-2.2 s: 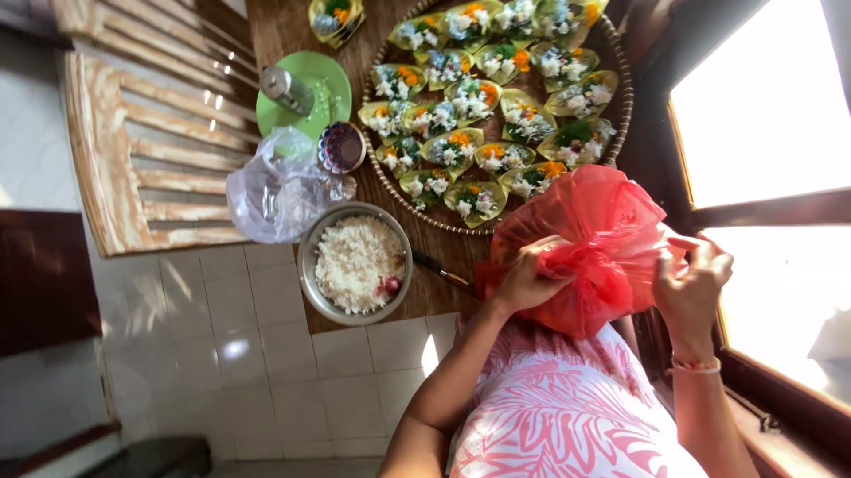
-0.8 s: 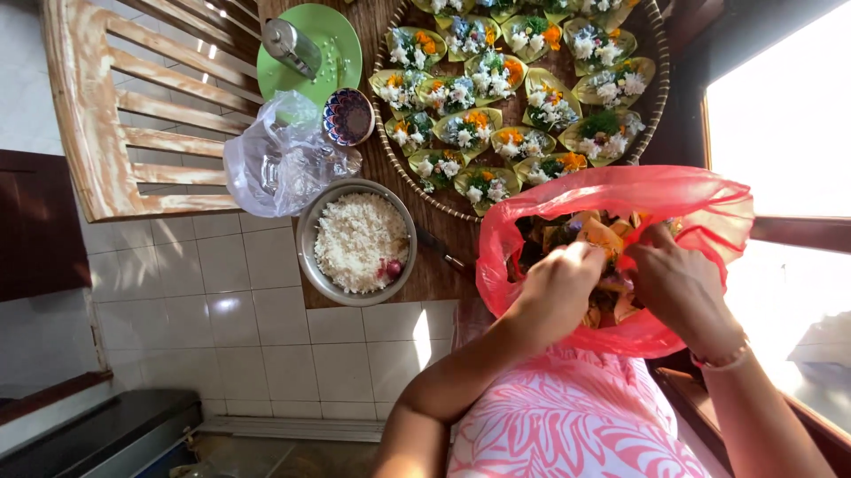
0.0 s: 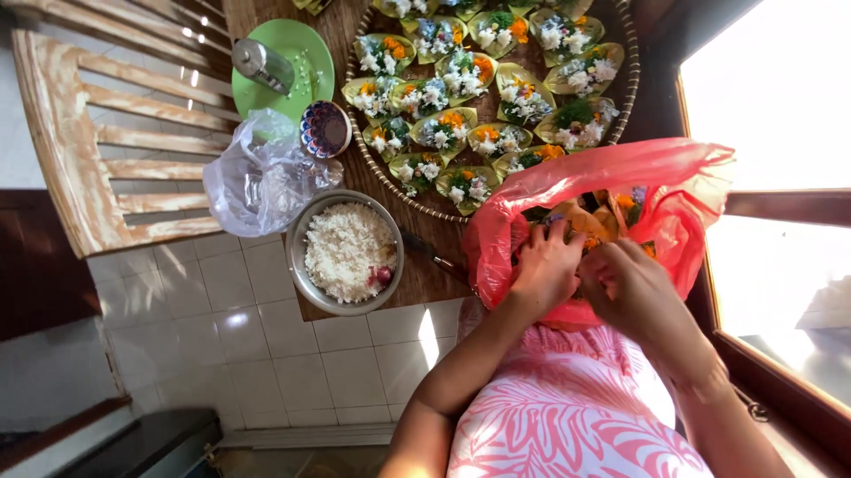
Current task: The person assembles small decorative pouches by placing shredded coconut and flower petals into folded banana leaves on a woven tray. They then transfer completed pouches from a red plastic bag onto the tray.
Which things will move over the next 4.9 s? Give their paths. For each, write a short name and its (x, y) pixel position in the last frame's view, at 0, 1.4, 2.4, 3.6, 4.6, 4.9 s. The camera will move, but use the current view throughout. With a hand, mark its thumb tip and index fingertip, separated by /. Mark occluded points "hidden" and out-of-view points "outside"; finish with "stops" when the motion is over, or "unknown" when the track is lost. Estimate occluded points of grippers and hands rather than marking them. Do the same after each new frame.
red plastic bag: (596, 228) (595, 240) (600, 259) stops
leaf pouch with flowers: hidden (594, 260) (505, 148) (467, 117) hidden hidden
leaf pouch with flowers: hidden hidden hidden (344, 152) (436, 153) (449, 159)
left hand: (576, 281)/(576, 229) (551, 254)/(544, 237) (424, 163)/(455, 155) (335, 163)/(338, 157) (415, 171)/(411, 168) (433, 173)/(426, 166)
right hand: (596, 278)/(604, 270) (621, 269)/(643, 253) (517, 161)/(519, 115) (474, 91)/(479, 93) (504, 206)/(513, 186) (504, 161)/(505, 149)

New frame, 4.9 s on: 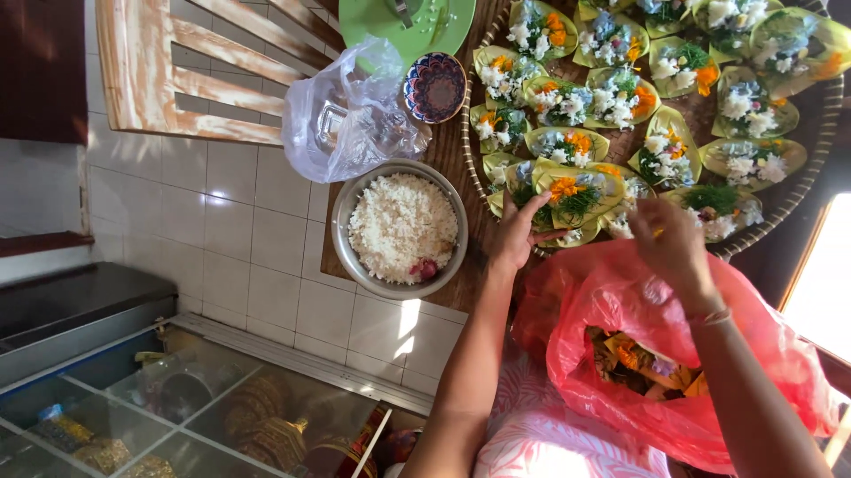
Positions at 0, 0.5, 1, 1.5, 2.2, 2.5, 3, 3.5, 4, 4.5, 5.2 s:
red plastic bag: (658, 352) (658, 352) (658, 352) (658, 352) (658, 352) (658, 352) (658, 352) (658, 352) (666, 345) (655, 334) (651, 331)
leaf pouch with flowers: (574, 194) (608, 186) (593, 228) stops
leaf pouch with flowers: hidden (534, 198) (533, 191) (591, 187) (685, 217) (679, 230) stops
leaf pouch with flowers: hidden hidden hidden hidden (594, 169) (627, 170) (745, 178) (737, 211) stops
leaf pouch with flowers: hidden hidden hidden hidden hidden hidden hidden hidden hidden (699, 354) (650, 339)
left hand: (543, 196)/(531, 179) (529, 199)/(517, 182) (527, 190)/(514, 174) (584, 183)/(570, 166) (586, 163)/(581, 153) (623, 165)/(614, 155) (740, 192)/(698, 166) (711, 264)/(751, 200) (690, 380)/(729, 376) (669, 333)/(691, 301) (646, 313)/(624, 308)
right hand: (629, 221)/(632, 206) (651, 185)/(651, 178) (630, 228)/(636, 222) (650, 198)/(654, 195) (718, 204)/(724, 207) (714, 224)/(713, 223) (783, 194)/(793, 182) (783, 280)/(777, 275) (745, 386)/(765, 372) (695, 366)/(687, 368) (709, 365)/(727, 354)

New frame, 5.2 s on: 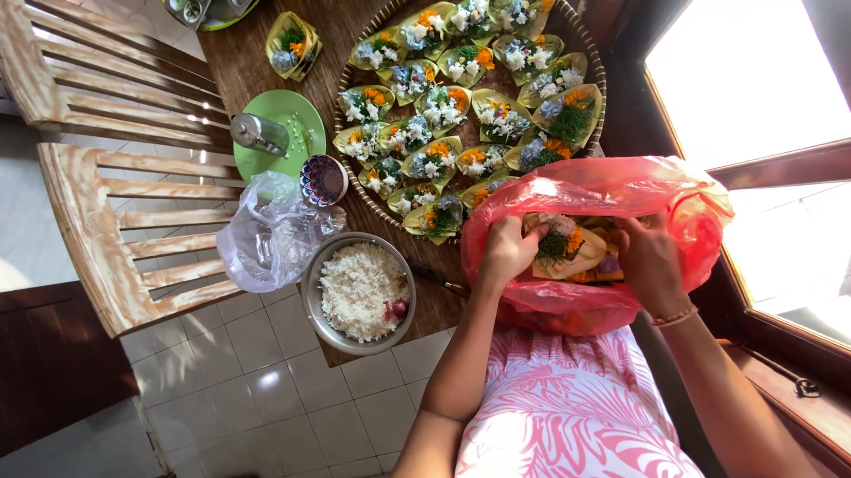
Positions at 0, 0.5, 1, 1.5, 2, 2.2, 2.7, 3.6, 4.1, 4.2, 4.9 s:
leaf pouch with flowers: (564, 246) (564, 245) (477, 243) (341, 217) (349, 213) (348, 206) (379, 174) (478, 158) stops
leaf pouch with flowers: hidden (632, 224) (600, 228) (415, 160) (406, 191) (402, 187) (430, 172) stops
left hand: (544, 228)/(531, 235) (538, 226)/(533, 216) (435, 228)/(430, 201) (309, 238)/(300, 232) (320, 231)/(314, 228) (320, 222)/(313, 219) (351, 186)/(344, 182) (467, 148)/(460, 138) (547, 273)/(552, 229) (550, 273)/(550, 218) (550, 301)/(534, 230)
right hand: (619, 234)/(623, 217) (617, 244)/(620, 237) (586, 288)/(602, 285) (419, 200)/(427, 200) (406, 228)/(401, 217) (402, 225)/(399, 219) (428, 209)/(418, 198) (502, 146)/(503, 130) (584, 256)/(576, 242) (581, 251)/(561, 221) (575, 248)/(557, 229)

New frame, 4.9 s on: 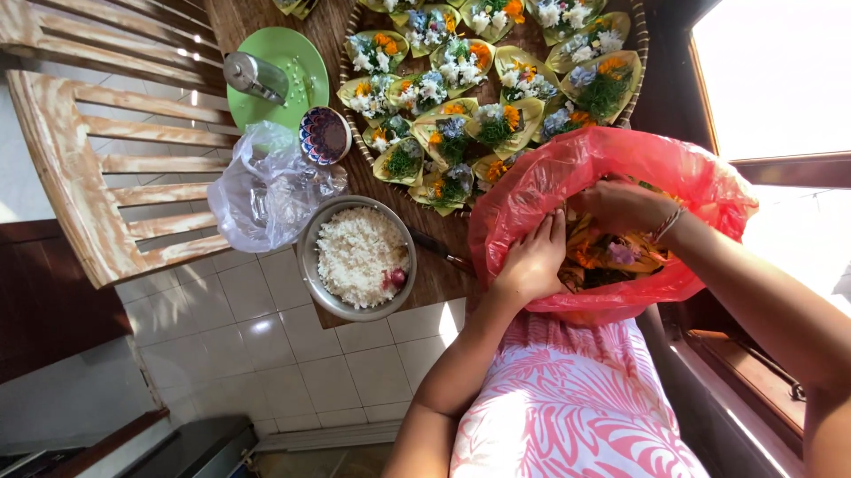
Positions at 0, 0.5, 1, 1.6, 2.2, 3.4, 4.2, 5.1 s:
red plastic bag: (609, 223) (601, 221) (594, 252) (602, 234) stops
leaf pouch with flowers: hidden hidden hidden hidden hidden (621, 224) (554, 190) (538, 64)
leaf pouch with flowers: hidden (607, 233) (564, 183) (563, 182) (564, 178) (559, 188) (555, 218) (445, 108)
left hand: (565, 285)/(556, 209) (581, 281)/(541, 189) (488, 222)/(529, 164) (542, 166)/(553, 150) (544, 165)/(553, 152) (548, 174)/(556, 156) (517, 144)/(551, 146) (409, 75)/(418, 84)
right hand: (595, 230)/(579, 208) (594, 211)/(587, 186) (574, 150)/(597, 121) (632, 202)/(636, 197) (613, 175)/(613, 162) (638, 220)/(629, 208) (548, 143)/(538, 114) (577, 30)/(579, 21)

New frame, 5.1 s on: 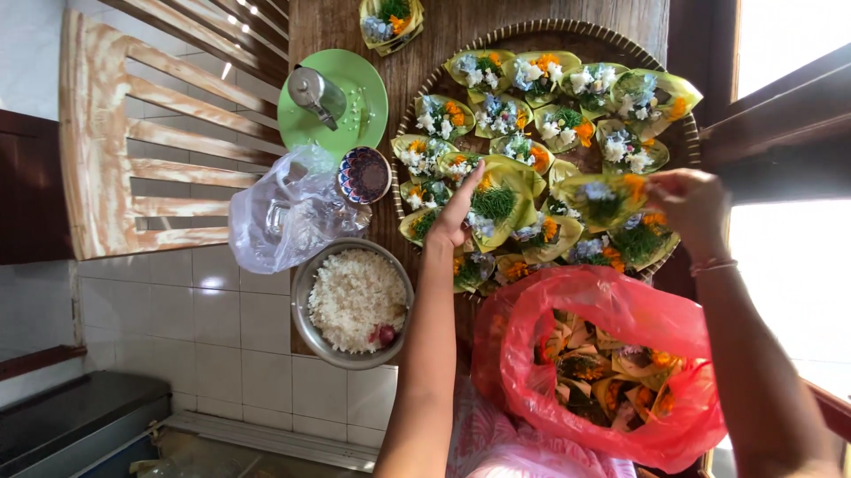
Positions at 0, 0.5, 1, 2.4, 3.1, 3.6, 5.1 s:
leaf pouch with flowers: hidden hidden (647, 188) (666, 185) stops
leaf pouch with flowers: (500, 202) (561, 197) (606, 182) (548, 168) (527, 179) stops
left hand: (481, 167)/(480, 165) (556, 170)/(547, 164) (613, 149)/(615, 156) (568, 144)/(560, 140) (572, 245)/(574, 227) (508, 437)/(498, 401) (544, 398)/(539, 348)
right hand: (648, 184)/(652, 177) (635, 186)/(630, 183) (670, 198)/(662, 196) (563, 180)/(570, 175) (597, 263)/(595, 256) (538, 366)/(558, 329) (663, 397)/(672, 372)

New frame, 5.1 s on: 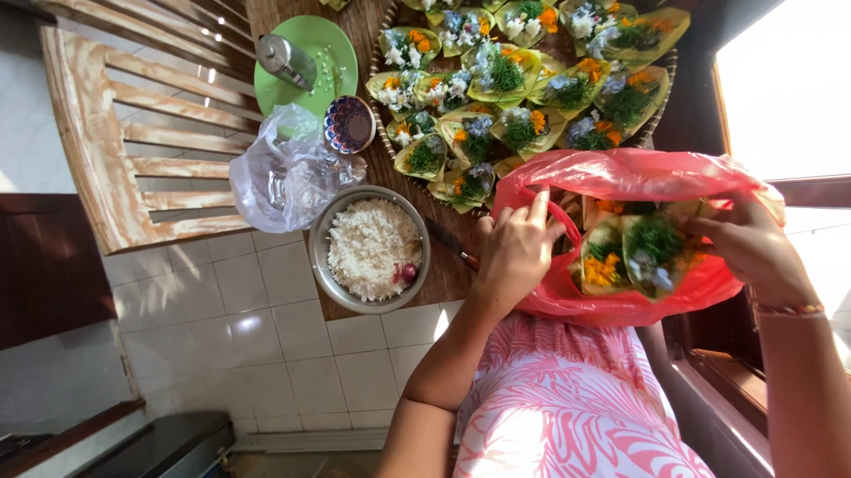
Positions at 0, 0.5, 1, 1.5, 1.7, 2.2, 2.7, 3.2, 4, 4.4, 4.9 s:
red plastic bag: (625, 236) (608, 232) stops
leaf pouch with flowers: (658, 252) (653, 257) (503, 112) (470, 62) (477, 63) (472, 87) (467, 108) (462, 127) stops
leaf pouch with flowers: (602, 262) (613, 320) (520, 171) (441, 121) (417, 123) (432, 104) (423, 115) (443, 72) (590, 54) stops
leaf pouch with flowers: hidden hidden (424, 126) (375, 117) (353, 126) (368, 122) (369, 126) (373, 133) (513, 40) (536, 9) outside
leaf pouch with flowers: hidden hidden hidden hidden hidden hidden hidden hidden (533, 10) outside outside
left hand: (560, 235)/(544, 193) (600, 263)/(612, 208) (462, 157)/(441, 119) (399, 129)/(381, 126) (377, 131)/(365, 132) (394, 119)/(377, 125) (383, 129)/(375, 134) (378, 134)/(373, 143) (514, 44)/(505, 47) (536, 13)/(507, 13) outside
right hand: (681, 218)/(685, 195) (655, 224)/(648, 190) (512, 108)/(527, 73) (471, 30)/(466, 23) (474, 29)/(469, 22) (436, 68)/(442, 65) (419, 87)/(421, 83) (438, 42)/(441, 39) outside outside outside

